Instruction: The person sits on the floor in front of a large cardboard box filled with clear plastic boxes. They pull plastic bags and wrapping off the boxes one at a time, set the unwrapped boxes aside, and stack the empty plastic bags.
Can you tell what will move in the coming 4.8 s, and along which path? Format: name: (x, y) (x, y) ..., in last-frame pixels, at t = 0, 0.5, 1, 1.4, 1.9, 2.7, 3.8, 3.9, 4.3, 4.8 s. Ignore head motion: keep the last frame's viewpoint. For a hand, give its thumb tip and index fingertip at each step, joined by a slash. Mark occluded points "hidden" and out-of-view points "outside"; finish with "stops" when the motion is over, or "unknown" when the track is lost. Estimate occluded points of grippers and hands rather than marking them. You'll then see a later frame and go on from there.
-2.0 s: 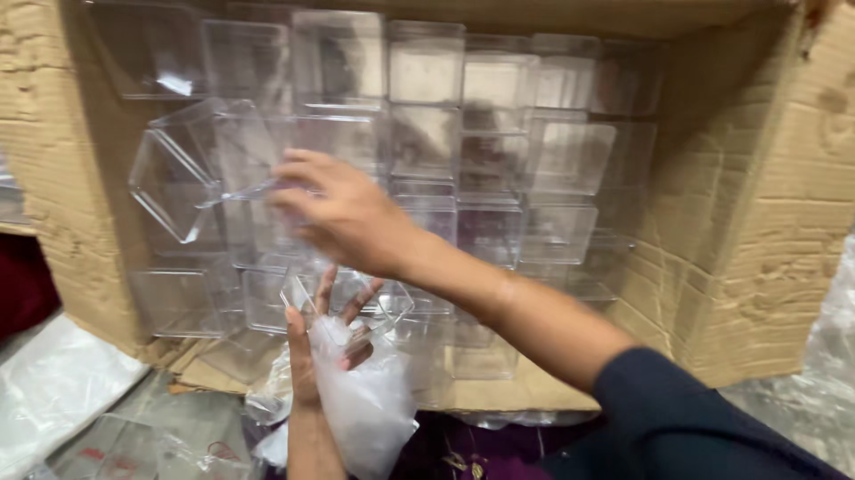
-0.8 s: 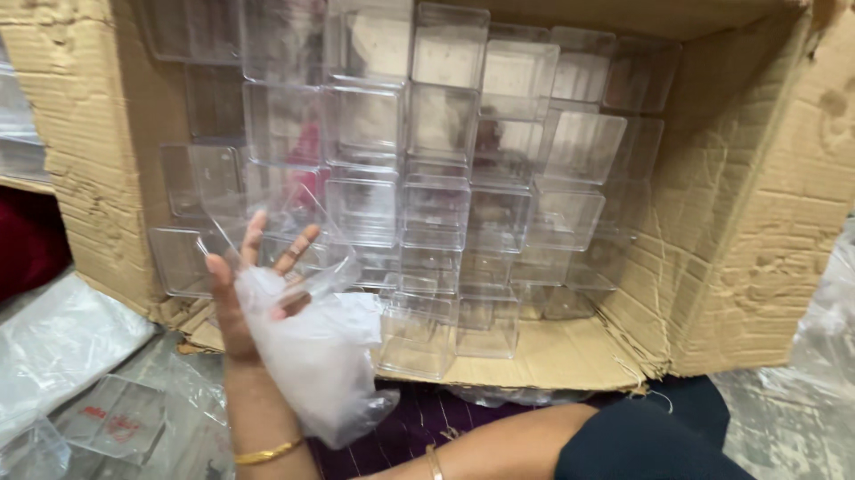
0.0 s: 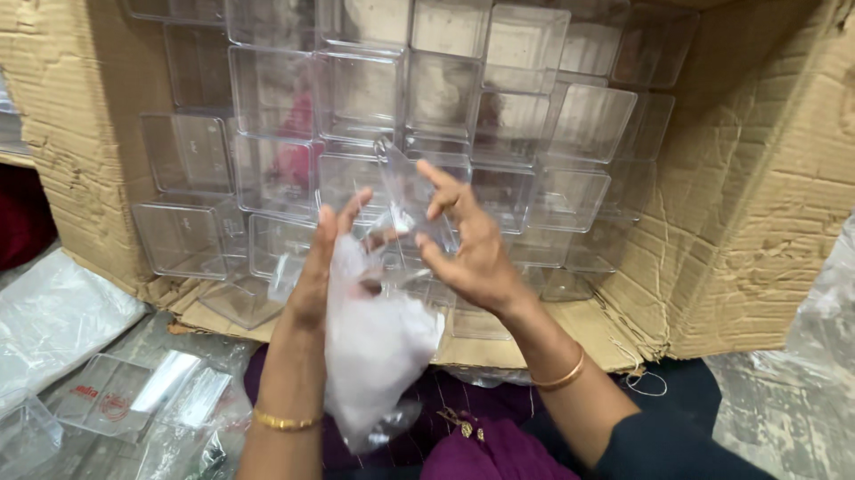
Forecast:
bunch of clear plastic bags: (377, 347) (393, 333) (400, 339) (404, 348) (412, 357) (401, 344) (401, 335) (402, 333) (411, 300) (415, 304)
clear plastic box: (374, 227) (426, 230) (453, 256) (452, 261) (459, 274) (475, 274) (475, 265) (468, 266) (471, 284) (460, 294)
left hand: (321, 211)/(375, 193) (404, 203)/(431, 200) (435, 234)/(449, 226) (440, 242)/(446, 226) (449, 254)/(452, 236) (468, 276)/(435, 236) (462, 259)/(441, 235) (455, 247)/(422, 213) (411, 216)/(413, 193) (445, 244)/(447, 223)
right hand: (424, 234)/(433, 210) (471, 296)/(508, 165) (475, 319)/(502, 197) (476, 324)/(501, 215) (477, 332)/(497, 220) (498, 284)/(520, 208) (502, 265)/(503, 232) (494, 250)/(500, 218) (468, 252)/(483, 216) (472, 242)/(465, 234)

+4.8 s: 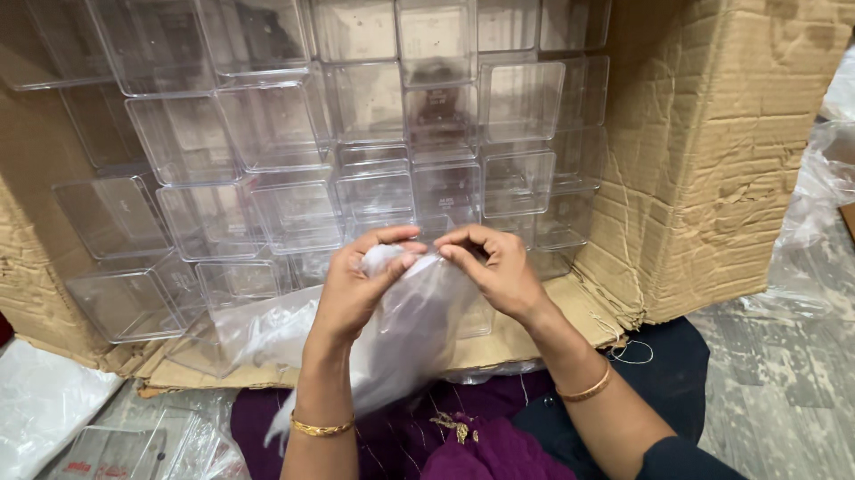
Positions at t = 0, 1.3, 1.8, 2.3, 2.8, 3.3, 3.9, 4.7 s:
bunch of clear plastic bags: (394, 327) (354, 339) (314, 353) (368, 342) (373, 331) (387, 360) (361, 392) (358, 390)
clear plastic box: hidden (427, 248) (434, 287) (505, 323) (522, 279) stops
clear plastic bag: hidden (436, 277) (442, 314) (513, 291) (531, 251) (539, 239) stops
left hand: (412, 259)/(413, 235) (375, 232)/(378, 221) (380, 243)/(387, 239) (406, 247)/(401, 227) (392, 248)/(402, 242) (408, 278)/(414, 282) (368, 292)/(378, 302) (336, 306)/(347, 307)
right hand: (442, 250)/(434, 242) (461, 236)/(460, 218) (446, 284)/(424, 267) (537, 249)/(521, 221) (532, 202)/(543, 181) (424, 292)/(416, 282) (482, 319)/(473, 324) (483, 315)/(469, 318)

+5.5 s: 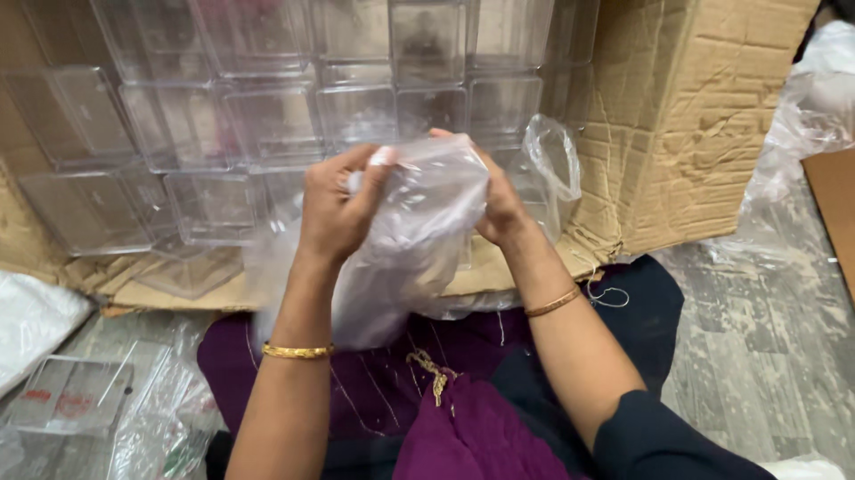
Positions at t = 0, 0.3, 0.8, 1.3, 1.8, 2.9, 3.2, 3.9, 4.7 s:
bunch of clear plastic bags: (347, 267) (357, 225) (383, 208) (411, 193) (410, 215) (334, 219) (358, 222) (358, 220) (398, 203)
clear plastic box: (430, 180) (446, 148) (541, 192) (559, 140) (571, 130) stops
clear plastic bag: (421, 220) (469, 169) (533, 153) (554, 123) (576, 95) stops
clear plastic box: hidden hidden hidden hidden hidden (367, 137) (390, 143) (454, 168) (568, 201)
clear plastic bag: hidden hidden hidden hidden hidden (392, 186) (405, 185) (476, 206) (570, 166)
left hand: (385, 160)/(392, 161) (408, 81)/(404, 92) (424, 117)/(423, 117) (433, 118)/(450, 127) (420, 135)/(428, 148) (312, 123)/(318, 91) (344, 103)/(350, 82) (425, 79)/(417, 90) (444, 119)/(459, 125)
right hand: (464, 144)/(434, 141) (456, 129)/(418, 144) (568, 94)/(524, 99) (543, 104)/(566, 58) (444, 152)/(436, 152) (416, 116)/(401, 103) (444, 112)/(439, 99) (460, 140)/(430, 158) (597, 97)/(621, 103)

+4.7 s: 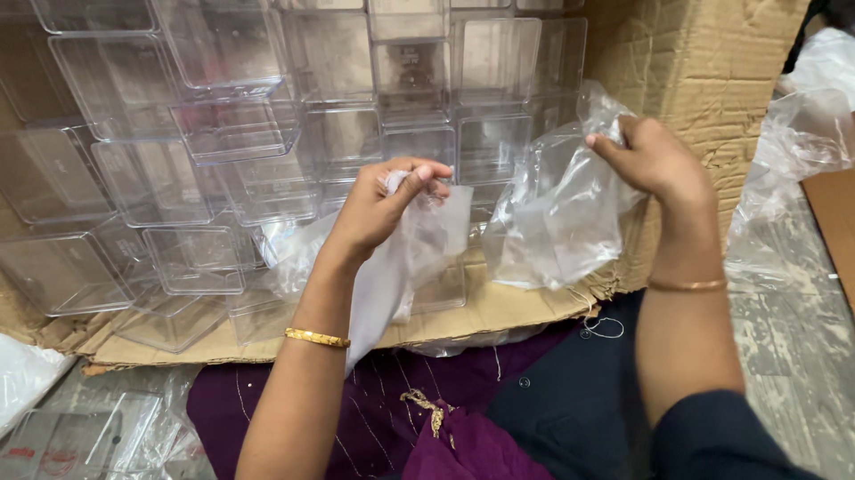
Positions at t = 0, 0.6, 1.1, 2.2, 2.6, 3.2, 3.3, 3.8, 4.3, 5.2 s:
bunch of clear plastic bags: (387, 253) (391, 265) (421, 228) (436, 194) (438, 228) (422, 241) (423, 245) (423, 224) (423, 210) (416, 215)
clear plastic box: (561, 233) (553, 249) stops
clear plastic bag: (561, 207) (556, 235) stops
clear plastic box: hidden hidden hidden (517, 63) (503, 124) (506, 215) (530, 273) (522, 279) (463, 299) (463, 299)
clear plastic bag: hidden hidden (502, 132) (516, 118) (501, 173) (507, 258) (526, 277) (510, 269) (474, 268) (474, 268)
left hand: (431, 170)/(447, 172) (417, 165)/(429, 185) (403, 73)/(414, 91) (463, 25)/(457, 44) (457, 88)/(475, 100) (499, 117)/(461, 146) (493, 123)/(460, 153) (458, 130)/(470, 102) (453, 112)/(462, 96) (444, 108)/(437, 100)
right hand: (586, 134)/(611, 137) (460, 175)/(450, 177) (585, 91)/(584, 93) (572, 41)/(561, 39) (542, 104)/(526, 106) (524, 161)/(480, 154) (523, 167)/(483, 151) (491, 233)/(511, 234) (469, 144)/(468, 126) (539, 89)/(530, 81)

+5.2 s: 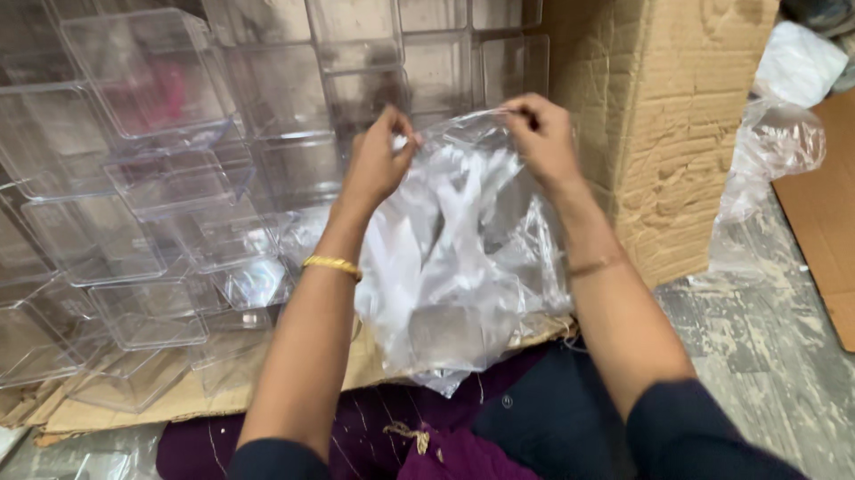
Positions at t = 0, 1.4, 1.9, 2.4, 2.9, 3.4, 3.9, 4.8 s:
bunch of clear plastic bags: (394, 247) (344, 280) (335, 224) (312, 266) (317, 277) (300, 295) (285, 300) (237, 329)
clear plastic box: hidden (414, 232) (473, 191) (417, 207) stops
clear plastic bag: (468, 200) (424, 271) (475, 164) (440, 175) stops
left hand: (415, 138)/(407, 130) (375, 120)/(365, 152) (256, 137)/(303, 130) (202, 160)/(286, 147) (260, 211)/(257, 214) (232, 217)/(240, 237) (208, 219)/(240, 226) (167, 214)/(154, 185)
right hand: (509, 115)/(499, 107) (418, 203)/(394, 202) (460, 126)/(466, 139) (313, 226)/(298, 145) (302, 207)/(297, 200) (269, 208)/(263, 199) (249, 188)/(244, 196) (289, 175)/(251, 120)

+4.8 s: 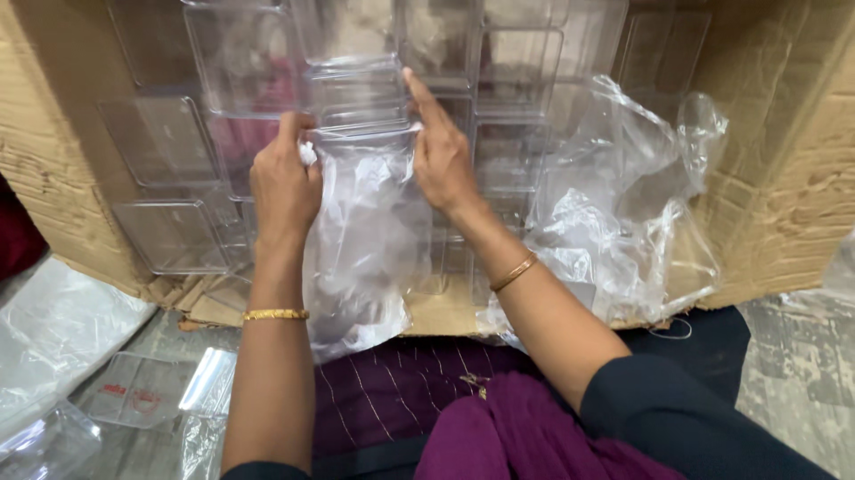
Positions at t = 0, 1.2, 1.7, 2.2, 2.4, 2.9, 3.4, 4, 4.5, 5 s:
bunch of clear plastic bags: (354, 267) (431, 273) (420, 280) (435, 260) (455, 246) (466, 244) (468, 264) (459, 242) (456, 260) (433, 260)
clear plastic box: (361, 113) (452, 148) (456, 197) (546, 223) (661, 215) (680, 205) stops
clear plastic bag: (374, 213) (458, 229) (477, 239) (560, 198) (674, 185) (701, 167) stops
clear plastic box: hidden hidden hidden hidden hidden hidden hidden (497, 152) (510, 182) (525, 195)
clear plastic bag: hidden hidden hidden hidden hidden hidden (496, 221) (498, 200) (541, 239) (553, 265)
left hand: (310, 149)/(306, 120) (397, 158)/(397, 130) (415, 157)/(421, 161) (442, 155)/(446, 147) (438, 160)/(456, 150) (484, 178)/(492, 154) (466, 168)/(476, 181) (457, 153)/(466, 116) (480, 155)/(491, 164) (476, 107)/(466, 128)
right hand: (424, 128)/(410, 68) (518, 145)/(504, 110) (514, 153)/(468, 162) (591, 154)/(566, 176) (681, 119)/(664, 136) (513, 189)/(509, 168) (538, 180)/(530, 194) (548, 130)/(538, 118) (553, 150)/(529, 143) (561, 157)/(509, 169)

